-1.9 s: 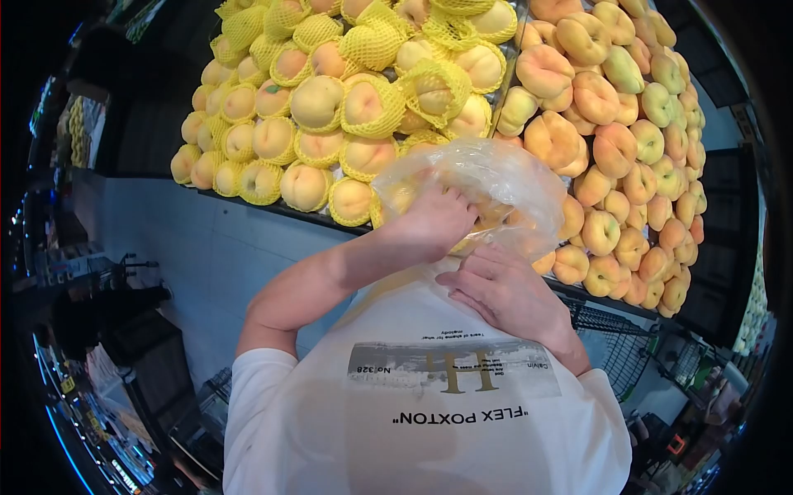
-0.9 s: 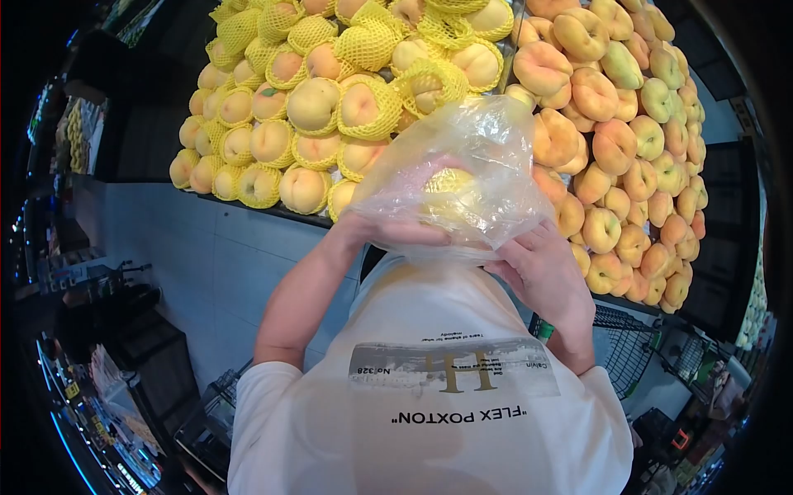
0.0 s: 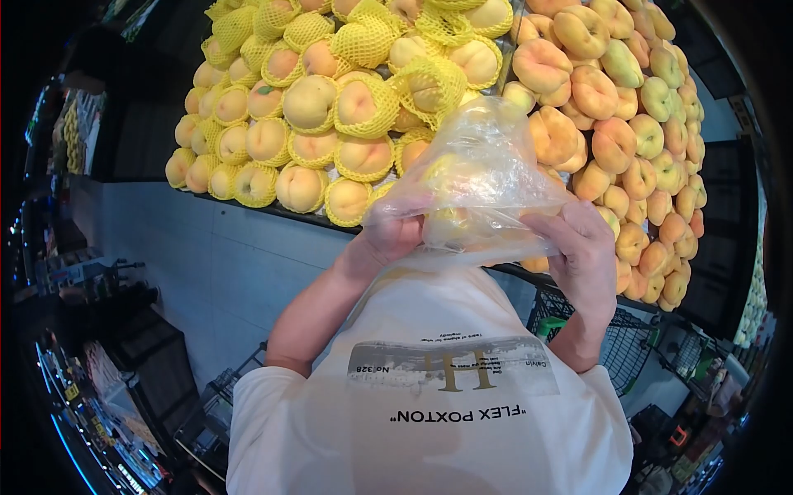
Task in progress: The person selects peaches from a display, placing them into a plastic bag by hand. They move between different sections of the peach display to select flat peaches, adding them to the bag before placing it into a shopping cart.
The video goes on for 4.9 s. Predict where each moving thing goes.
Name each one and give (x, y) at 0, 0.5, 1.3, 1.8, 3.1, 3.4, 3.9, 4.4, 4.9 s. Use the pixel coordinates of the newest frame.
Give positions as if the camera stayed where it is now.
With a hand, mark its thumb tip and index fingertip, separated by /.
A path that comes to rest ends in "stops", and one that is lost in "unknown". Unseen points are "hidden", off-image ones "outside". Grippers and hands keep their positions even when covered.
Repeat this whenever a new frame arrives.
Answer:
clear plastic bag: (477, 186) (490, 193) (487, 228) (531, 202) (524, 204) (523, 205) (518, 205) (515, 236) (441, 330)
peach in yellow foam net: (456, 198) (437, 176) (460, 226) (325, 256) (262, 103) stops
left hand: (429, 188)/(459, 159) (411, 173)/(445, 147) (459, 252)/(468, 192) (290, 329)/(330, 162) (287, 116)/(243, 82) (282, 116)/(243, 93) (284, 116)/(236, 93) (441, 280)/(436, 210) (411, 352)/(436, 301)
right hand: (547, 244)/(533, 220) (559, 293)/(566, 235) (578, 203)/(564, 149) (565, 137)/(553, 112) (553, 119)/(542, 104) (553, 119)/(541, 104) (568, 144)/(556, 126) (580, 209)/(569, 184) (434, 323)/(443, 304)

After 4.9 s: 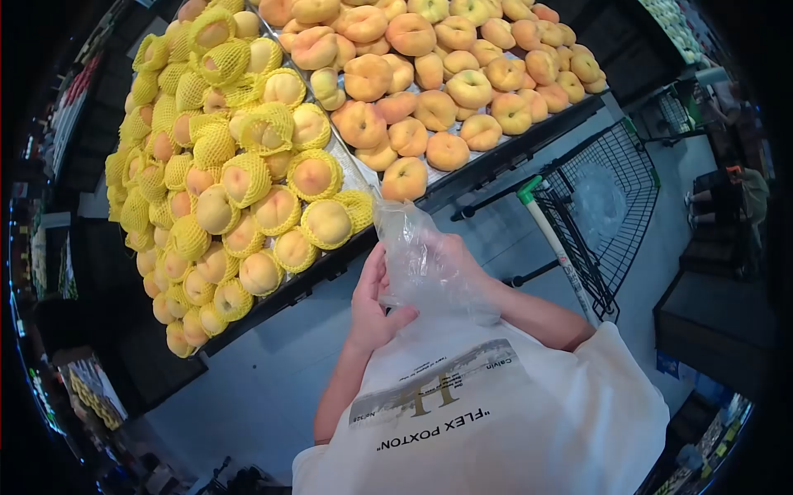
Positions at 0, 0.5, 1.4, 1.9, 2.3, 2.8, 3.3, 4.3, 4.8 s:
clear plastic bag: (419, 260) (444, 301) (611, 246) (595, 159) stops
shopping cart with green trim: (595, 217) (595, 217) (632, 224) (646, 212) (658, 203) (664, 170) (667, 131) (655, 79) (640, 51)
left hand: (411, 296)/(389, 242) (435, 301)/(429, 285) (576, 229)/(571, 201) (597, 215)/(587, 187) (611, 195)/(598, 167) (627, 174)/(615, 141) (639, 154)/(633, 137) (643, 115)/(635, 102) (631, 83)/(619, 73)
right hand: (410, 262)/(404, 244) (467, 324)/(473, 285) (622, 257)/(635, 241) (598, 273)/(612, 242) (616, 251)/(624, 227) (637, 215)/(642, 194) (658, 190)/(668, 164) (668, 143)/(668, 118) (652, 107)/(648, 82)

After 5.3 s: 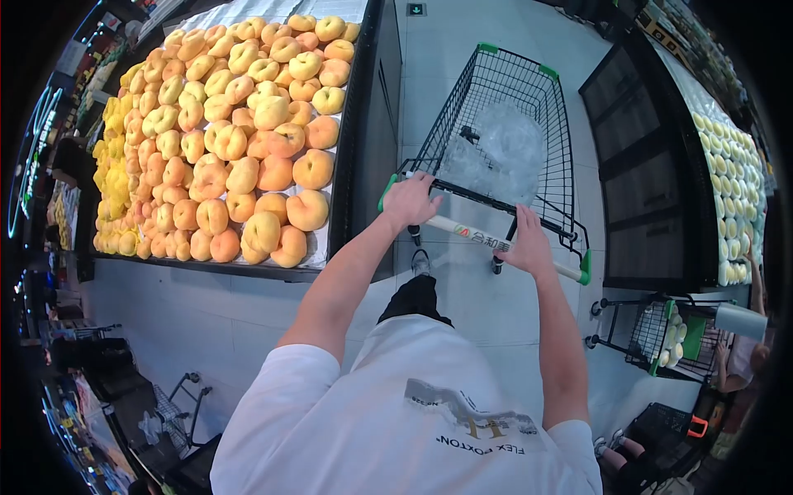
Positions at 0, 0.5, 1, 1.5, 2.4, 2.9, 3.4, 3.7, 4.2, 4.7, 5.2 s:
shopping cart with green trim: (498, 146) (467, 74) (457, 40) (457, 15) outside outside stops
clear plastic bag: (511, 136) (511, 136) (511, 136) (511, 136) outside (354, 4) (319, 164) (290, 217) (277, 229) (288, 205) (293, 183)
left hand: (438, 199)/(430, 181) (425, 134)/(417, 120) (420, 97)/(411, 87) (420, 70)/(412, 62) (419, 44)/(407, 39) (318, 36)/(292, 29) (211, 109)/(208, 115) (203, 111)/(202, 121) (197, 163)/(208, 160) (212, 159)/(220, 157) (212, 157)/(222, 153)
right hand: (499, 252)/(521, 206) (488, 180)/(503, 136) (480, 137)/(493, 96) (487, 70)/(492, 63) (455, 10)/(456, 11) outside (237, 19)/(232, 15) (204, 86)/(194, 85) (257, 143)/(226, 149) (235, 82)/(218, 75) (223, 75)/(216, 81)

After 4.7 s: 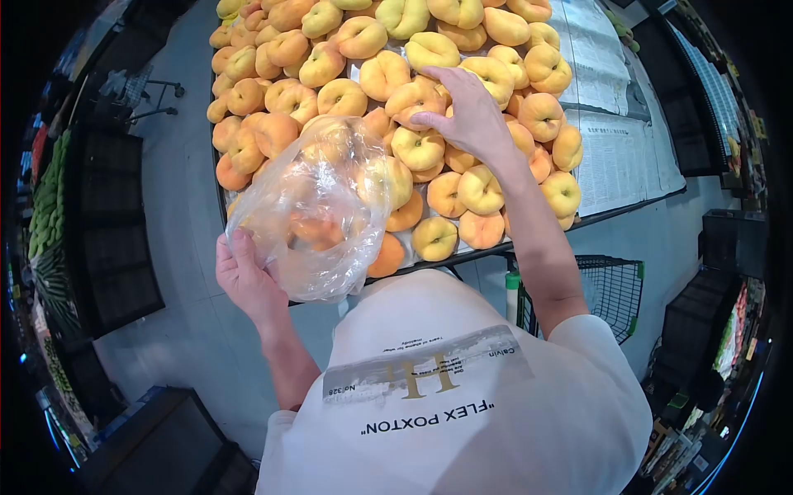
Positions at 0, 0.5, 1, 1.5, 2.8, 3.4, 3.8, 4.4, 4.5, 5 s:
clear plastic bag: (312, 210) (333, 214) (342, 209) (319, 220) (311, 227) (315, 226) (316, 225) (320, 228) (318, 229) (302, 236)
orange flat peach: (415, 105) (417, 96) (301, 236) (293, 257) (278, 244) (274, 247) (272, 247) hidden hidden hidden
yellow flat peach: (489, 80) (489, 80) (489, 80) (489, 80) (477, 81) (500, 67) (498, 75) (302, 241) (290, 255) (284, 280)
left hand: (235, 228)/(248, 228) (231, 237)/(248, 240) (241, 254)/(253, 252) (214, 265)/(230, 268) (210, 261)/(226, 260) (210, 268)/(225, 263) (208, 267)/(222, 261) (210, 276)/(226, 272) (209, 279)/(224, 275) (201, 281)/(216, 278)
right hand: (414, 117)/(426, 72) (402, 113)/(412, 75) (298, 271)/(265, 229) (301, 272)/(269, 238) (439, 99)/(447, 62) (464, 93)/(481, 51) (492, 71)/(491, 57) (305, 281)/(274, 225) (299, 284)/(265, 237) (294, 288)/(262, 267)

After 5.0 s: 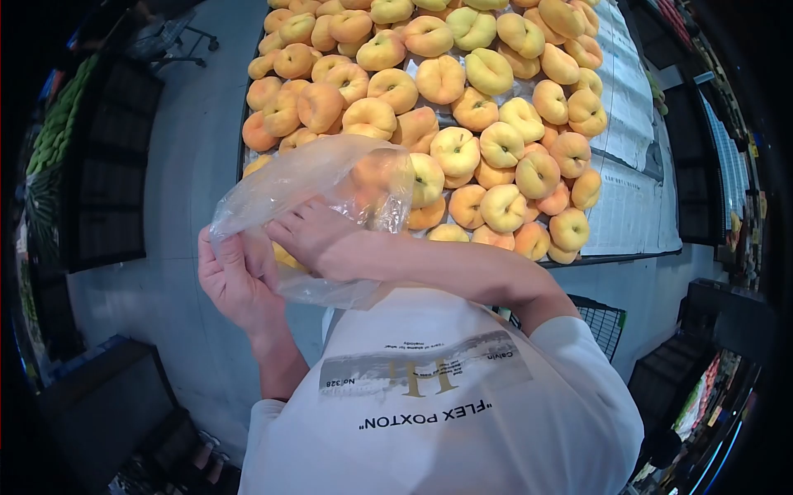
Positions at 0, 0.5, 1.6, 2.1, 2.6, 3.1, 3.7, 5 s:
clear plastic bag: (316, 213) (326, 225) (352, 218) (346, 225) (333, 234) (335, 238) (329, 234) (338, 236)
orange flat peach: hidden hidden (318, 216) (308, 223) (291, 231) hidden hidden hidden
yellow flat peach: (292, 251) hidden (367, 252) (341, 268) (284, 290) (280, 319) (330, 307) (356, 280)
yellow flat peach: (501, 145) (501, 145) (501, 145) (498, 145) (513, 158) (314, 242) hidden (298, 246)
left hand: (222, 226)/(240, 228) (224, 226)/(242, 220) (251, 216)/(263, 211) (249, 218)/(262, 218) (244, 224)/(255, 222) (245, 230)/(256, 231) (228, 242)/(247, 240) (228, 230)/(244, 229)
right hand: (304, 261)/(277, 231) (324, 261)/(310, 244) (495, 165)/(504, 121) (491, 165)/(497, 120) (518, 177)/(510, 118) (321, 270)/(301, 214) (279, 253)/(279, 237) (541, 193)/(524, 155)

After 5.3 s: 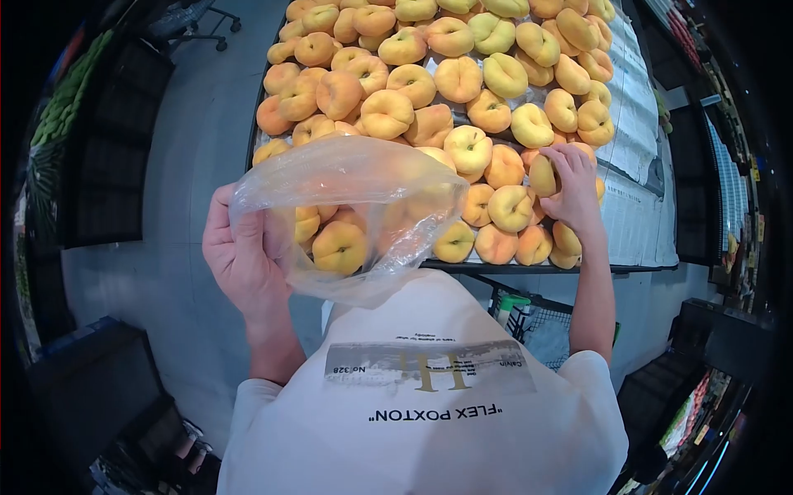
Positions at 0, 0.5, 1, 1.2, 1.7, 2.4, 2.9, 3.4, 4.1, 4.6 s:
clear plastic bag: (349, 217) (359, 217) (358, 205) (365, 199) (375, 198) (374, 205) (367, 205) (368, 213) (375, 210) (379, 212)
yellow flat peach: (339, 247) (337, 255) (341, 244) (350, 241) (369, 239) (366, 242) (353, 243) (345, 257) (370, 247) (370, 243)
yellow flat peach: (304, 224) (311, 224) (312, 222) (319, 220) (332, 213) (329, 218) (317, 221) (319, 228) (333, 225) (332, 220)
yellow-orange flat peach: (545, 176) (361, 233) (335, 181) (337, 169) hidden hidden hidden hidden hidden hidden
orange flat peach: (582, 156) (582, 156) (582, 156) (582, 156) (582, 156) (576, 163) (588, 170) (355, 209) (374, 190) (396, 193)
left hand: (243, 196)/(261, 191) (262, 195)/(279, 196) (263, 196)/(282, 198) (265, 188)/(280, 190) (261, 174)/(277, 175) (257, 180)/(278, 185) (253, 184)/(269, 185) (272, 198)/(289, 198) (261, 182)/(276, 182) (263, 176)/(278, 179)
right hand: (548, 197)/(544, 151) (369, 281)/(335, 195) (326, 214)/(321, 183) (326, 206)/(324, 177) (386, 251)/(391, 226) (552, 172)/(594, 147) (599, 189)/(591, 147) (353, 251)/(344, 179) (363, 235)/(352, 190) (498, 222)/(520, 182)

